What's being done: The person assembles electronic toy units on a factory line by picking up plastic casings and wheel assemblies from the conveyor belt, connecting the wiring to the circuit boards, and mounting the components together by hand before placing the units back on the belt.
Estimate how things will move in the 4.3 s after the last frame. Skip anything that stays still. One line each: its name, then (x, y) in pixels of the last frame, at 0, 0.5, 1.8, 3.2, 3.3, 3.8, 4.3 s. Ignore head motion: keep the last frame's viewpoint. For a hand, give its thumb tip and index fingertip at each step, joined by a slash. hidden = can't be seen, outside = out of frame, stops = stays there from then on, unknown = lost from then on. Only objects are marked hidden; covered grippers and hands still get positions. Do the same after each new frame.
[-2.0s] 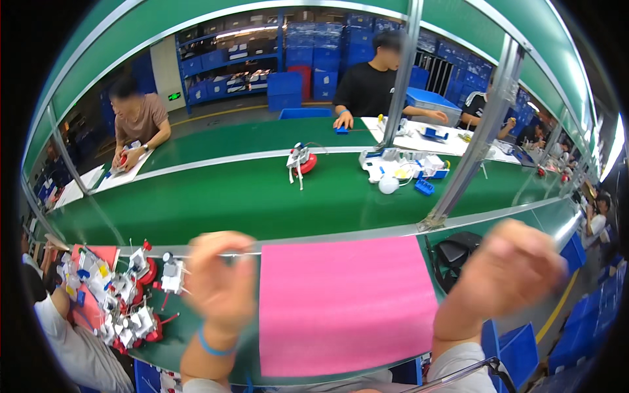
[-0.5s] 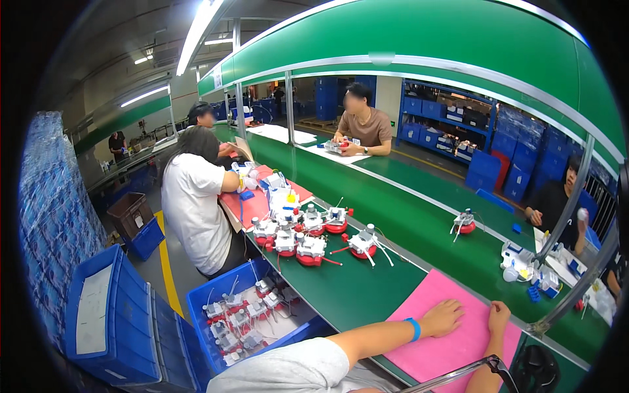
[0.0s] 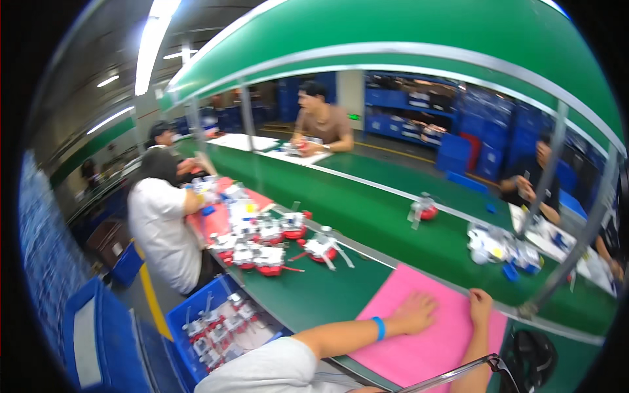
white and blue casing half with circuit board: (523, 255) (523, 255) (506, 249) (470, 256) (458, 268) (453, 301) (450, 304)
white and blue casing half with yellow speaker: (487, 241) (487, 241) (465, 236) (389, 220) (386, 222) (412, 253) (432, 244)
blue battery holder: (511, 272) (511, 272) (511, 272) (454, 308) (436, 332) (416, 340) (410, 340)
white light bulb: (480, 255) (480, 255) (480, 255) (367, 297) (351, 321) (376, 344) (376, 344)
left hand: (435, 324)/(439, 308) (435, 323)/(440, 308) (456, 237)/(448, 240) (369, 245)/(379, 238) (362, 252)/(374, 244) (394, 271)/(397, 270) (408, 261)/(409, 257)
right hand: (472, 295)/(471, 293) (477, 301)/(476, 298) (516, 257)/(518, 263) (497, 283)/(490, 280) (483, 297)/(475, 292) (466, 323)/(466, 322) (409, 353)/(418, 335)

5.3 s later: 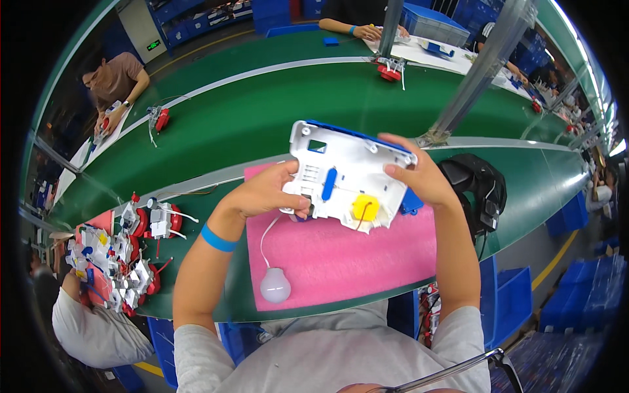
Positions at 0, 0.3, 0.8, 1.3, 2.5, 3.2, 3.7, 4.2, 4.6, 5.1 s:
white and blue casing half with yellow speaker: (349, 175) (381, 192) (420, 231) (419, 250) hidden hidden (406, 252) stops
red wheel assembly with white gearbox: (158, 118) (158, 118) (158, 118) (158, 118) (158, 118) (91, 136) (134, 95) (274, 265) (210, 269) (250, 212)
left hand: (309, 205)/(317, 178) (301, 205)/(288, 158) (268, 264)/(273, 249) (295, 240)/(303, 227) (346, 254)/(351, 245) (332, 248)/(336, 241) (339, 257)/(343, 250) (224, 276)/(288, 239) (187, 240)/(233, 200) (214, 216)/(257, 191)
right hand: (390, 162)/(386, 144) (403, 208)/(403, 195) (416, 259)/(443, 249) (403, 282)/(436, 274) (158, 112)/(158, 108) (131, 112)/(136, 117) (147, 41)/(147, 58) (304, 264)/(277, 267) (357, 263)/(348, 270) (332, 209)/(334, 213)

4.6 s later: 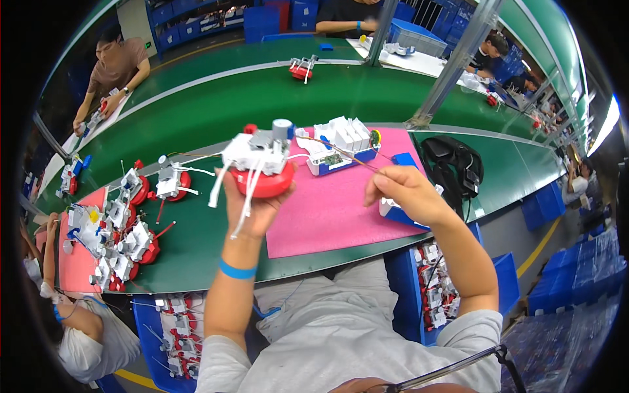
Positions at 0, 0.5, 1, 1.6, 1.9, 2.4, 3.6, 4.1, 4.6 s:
red wheel assembly with white gearbox: (260, 164) (273, 166) (269, 170) (254, 168) (277, 147) (272, 147) (267, 141) (284, 142) (279, 139)
left hand: (214, 172)/(259, 145) (234, 165)/(271, 150) (233, 168)/(268, 156) (221, 159)/(252, 152) (245, 140)/(272, 136) (240, 141)/(267, 136) (237, 138)/(265, 131) (262, 142)/(276, 131) (256, 137)/(275, 126)
right hand: (378, 179)/(369, 192) (343, 158)/(344, 164) (343, 147)/(340, 147) (335, 164)/(332, 162) (324, 163)/(323, 161) (329, 172)/(327, 170) (322, 169)/(323, 168) (326, 174)/(327, 170) (322, 178)/(324, 170)

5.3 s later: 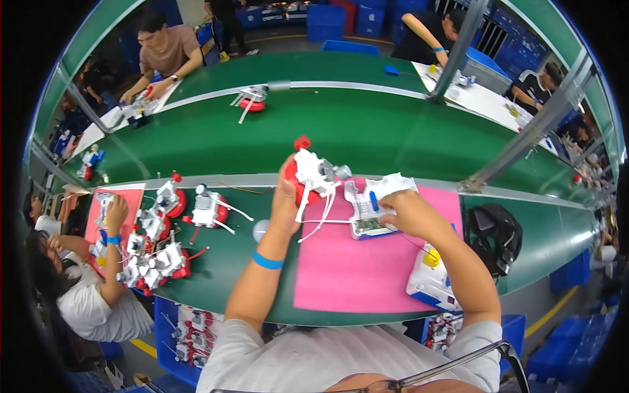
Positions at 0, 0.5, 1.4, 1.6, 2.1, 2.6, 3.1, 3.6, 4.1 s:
red wheel assembly with white gearbox: (313, 175) (334, 175) (357, 190) stops
left hand: (283, 182)/(298, 157) (353, 198)/(313, 153) (363, 216)/(357, 172) (362, 214)/(360, 172) (352, 208)/(359, 172) (353, 208)/(361, 171) (353, 207)/(360, 172) (353, 207)/(360, 172) (356, 208)/(364, 175)
right hand: (383, 221)/(382, 207) (355, 216)/(359, 199) (372, 220)/(371, 218) stops

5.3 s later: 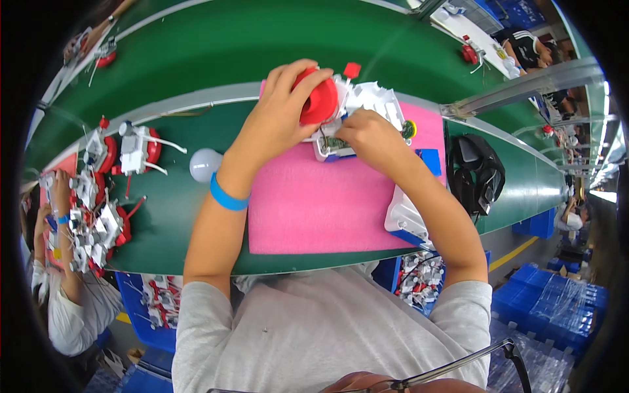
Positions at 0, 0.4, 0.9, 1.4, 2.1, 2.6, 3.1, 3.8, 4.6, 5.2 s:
red wheel assembly with white gearbox: (326, 97) (336, 109) (312, 115) (312, 142) (279, 124) (292, 126) (297, 123) (294, 119) (297, 111) (298, 111)
left hand: (315, 117)/(333, 74) (310, 130)/(337, 128) (317, 142)/(289, 80) (312, 183)/(303, 110) (287, 154)/(258, 93) (303, 158)/(270, 92) (306, 153)/(275, 89) (307, 146)/(278, 87) (306, 128)/(276, 87) (305, 125)/(278, 88)
right hand: (350, 138)/(344, 133) (372, 94)/(353, 68) (334, 130)/(333, 97) (348, 118)/(347, 114) (327, 118)/(320, 110) (338, 138)/(339, 135) (342, 148)/(337, 142) (346, 147)/(336, 144) (343, 129)/(342, 129) (345, 127)/(343, 129)

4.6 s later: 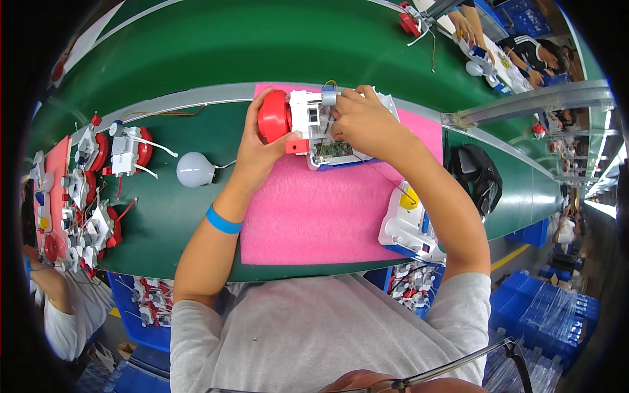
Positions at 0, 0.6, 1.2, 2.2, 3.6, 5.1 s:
left hand: (301, 135)/(272, 90) (301, 132)/(275, 91) (293, 155)/(268, 85) (298, 151)/(271, 89) (291, 134)/(265, 89) (299, 112)/(275, 86)
right hand: (339, 137)/(339, 136) (341, 134)/(340, 136) (342, 95)/(323, 78) (367, 168)/(359, 156) (340, 145)/(332, 140) (329, 161)/(318, 153)

